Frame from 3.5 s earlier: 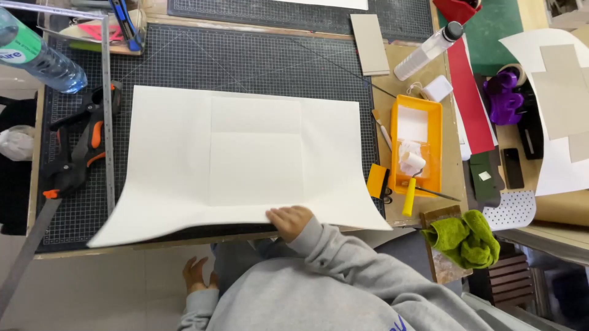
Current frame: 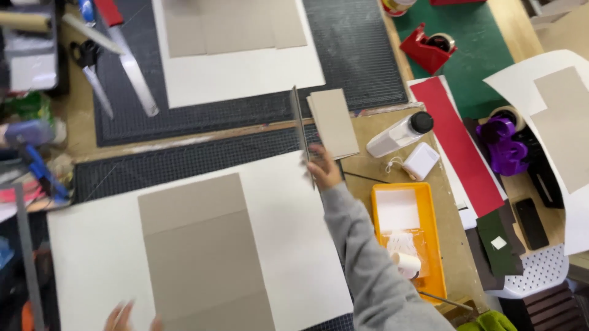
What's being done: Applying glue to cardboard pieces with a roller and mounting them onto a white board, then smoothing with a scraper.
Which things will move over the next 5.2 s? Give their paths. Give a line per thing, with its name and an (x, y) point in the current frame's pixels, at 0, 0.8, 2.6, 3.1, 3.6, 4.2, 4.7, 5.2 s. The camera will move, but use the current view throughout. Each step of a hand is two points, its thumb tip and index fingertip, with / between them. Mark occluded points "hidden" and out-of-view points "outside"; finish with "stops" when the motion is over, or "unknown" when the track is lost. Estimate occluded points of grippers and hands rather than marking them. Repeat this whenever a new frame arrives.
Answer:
grey cardboard rectangle: (300, 127) (153, 294) (160, 289) stops
grey cardboard rectangle: (304, 131) (234, 270) (234, 275) (234, 275) (234, 275) (230, 269) (236, 259) (232, 259)
glue roller with yellow handle: (408, 274) (408, 274) (410, 257) (422, 239) (417, 272) (418, 248) (386, 245) (246, 294)
left hand: (156, 312)/(129, 303) (182, 297)/(133, 292) unknown
right hand: (308, 165)/(312, 146) (225, 309)/(250, 277) (407, 275)/(415, 265) (420, 260)/(425, 244) (422, 280)/(422, 267) (423, 267)/(426, 256) (394, 272)/(398, 253) (262, 325)/(256, 303)

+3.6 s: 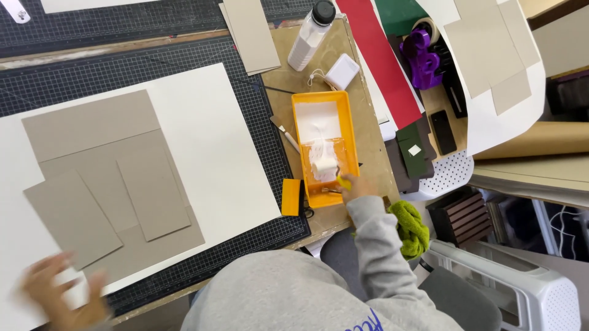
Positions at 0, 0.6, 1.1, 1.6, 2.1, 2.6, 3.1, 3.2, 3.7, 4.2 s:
grey cardboard rectangle: (73, 219) (73, 219) (73, 219) (73, 219) (73, 219) (73, 219) (73, 219) (71, 217) (87, 200) (90, 198)
grey cardboard rectangle: (154, 196) (148, 190) (156, 184) (147, 183) stops
glue roller with yellow handle: (335, 175) (337, 154) (298, 145) (167, 207) (165, 181) (116, 172) (58, 195) (75, 177) (190, 200) (161, 187)
left hand: (126, 260)/(100, 243) (177, 234)/(161, 216) (181, 227)/(166, 211) (194, 247)/(189, 220) (192, 255)/(194, 225) (165, 258)/(157, 229) (138, 277)/(125, 254) (120, 269)/(88, 249) (115, 240)/(70, 215) (193, 262)/(182, 226)
right hand: (340, 182)/(342, 172) (343, 172)/(347, 162) (308, 172)/(311, 154) (184, 236)/(177, 217) (175, 210)/(172, 191) (129, 203)/(126, 181) (84, 221)/(72, 201) (93, 213)/(92, 190) (187, 229)/(201, 215) (166, 206)/(172, 191)

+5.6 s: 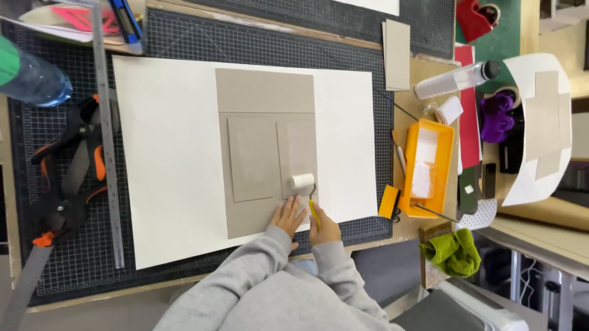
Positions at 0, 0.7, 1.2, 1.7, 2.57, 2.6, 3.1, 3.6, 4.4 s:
glue roller with yellow handle: (308, 194) (300, 158) (299, 154) (297, 145) (311, 148) (312, 141) (310, 141) (310, 158) (310, 139)
right hand: (311, 212)/(312, 198) (302, 181)/(303, 167) (299, 175)/(301, 161) (296, 173)/(299, 158) (312, 171)/(316, 157) (312, 164)/(316, 150) (305, 167)/(310, 153) (309, 184)/(312, 169) (307, 169)/(310, 154)

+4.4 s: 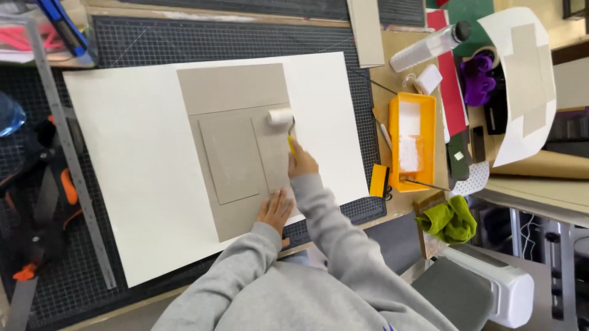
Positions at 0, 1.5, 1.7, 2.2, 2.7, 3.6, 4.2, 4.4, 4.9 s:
glue roller with yellow handle: (288, 130) (287, 186) (291, 204) (280, 169) (281, 167) (301, 186) (308, 202) (303, 182) (310, 199)
left hand: (287, 242)/(293, 203) (272, 253)/(279, 217) stops
right hand: (290, 161)/(291, 145) (291, 212)/(291, 198) (293, 223)/(292, 208) (283, 192)/(282, 178) (284, 191)/(283, 177) (304, 210)/(305, 197) (310, 222)/(311, 208) (308, 209)/(309, 195) (312, 220)/(313, 205)

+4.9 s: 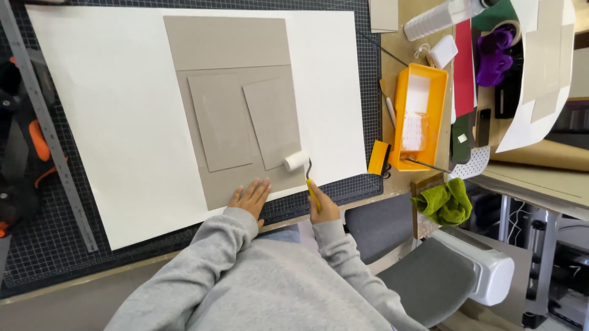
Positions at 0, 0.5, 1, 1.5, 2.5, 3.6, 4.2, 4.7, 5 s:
glue roller with yellow handle: (306, 173) (302, 172) (298, 158) (291, 170) (273, 129) (421, 141) (429, 129) (327, 134) (249, 157)
left hand: (260, 223)/(269, 188) (262, 222)/(271, 189) (263, 222)/(271, 190) (263, 221)/(271, 189) (256, 223)/(264, 192) (270, 197)/(266, 186) (274, 160)/(253, 157) (246, 189)/(238, 182) (241, 200)/(237, 174)
right hand: (306, 195)/(308, 179) (305, 191)/(306, 176) (302, 173)/(301, 158) (295, 192)/(295, 177) (278, 152)/(280, 137) (422, 157)/(423, 147) (430, 149)/(434, 142) (331, 166)/(335, 146) (258, 183)/(256, 162)

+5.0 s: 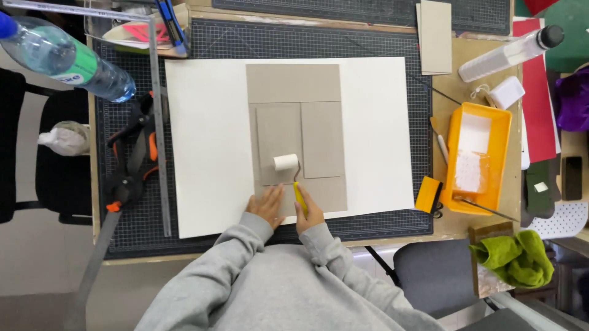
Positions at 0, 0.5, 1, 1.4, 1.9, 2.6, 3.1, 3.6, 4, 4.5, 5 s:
glue roller with yellow handle: (294, 176) (289, 161) (291, 174) (292, 152) (285, 166) (275, 155) (270, 128) (280, 160) (277, 166) (362, 172) (474, 195)
left hand: (283, 216)/(284, 192) (286, 223)/(285, 192) (285, 230)/(287, 195) (283, 231)/(286, 195) (285, 234)/(289, 195) (286, 230)/(290, 199) (286, 231)/(290, 200) (279, 240)/(281, 215) (274, 233)/(279, 217) (267, 249)/(271, 214) (275, 243)/(269, 215)
right hand: (298, 199)/(299, 181) (288, 186)/(292, 170) (289, 193)/(293, 174) (289, 172)/(292, 154) (284, 187)/(286, 169) (275, 176)/(276, 158) (272, 157)/(274, 140) (280, 190)/(282, 173) (276, 201)/(276, 181) (366, 203)/(372, 190) (481, 209)/(486, 205)

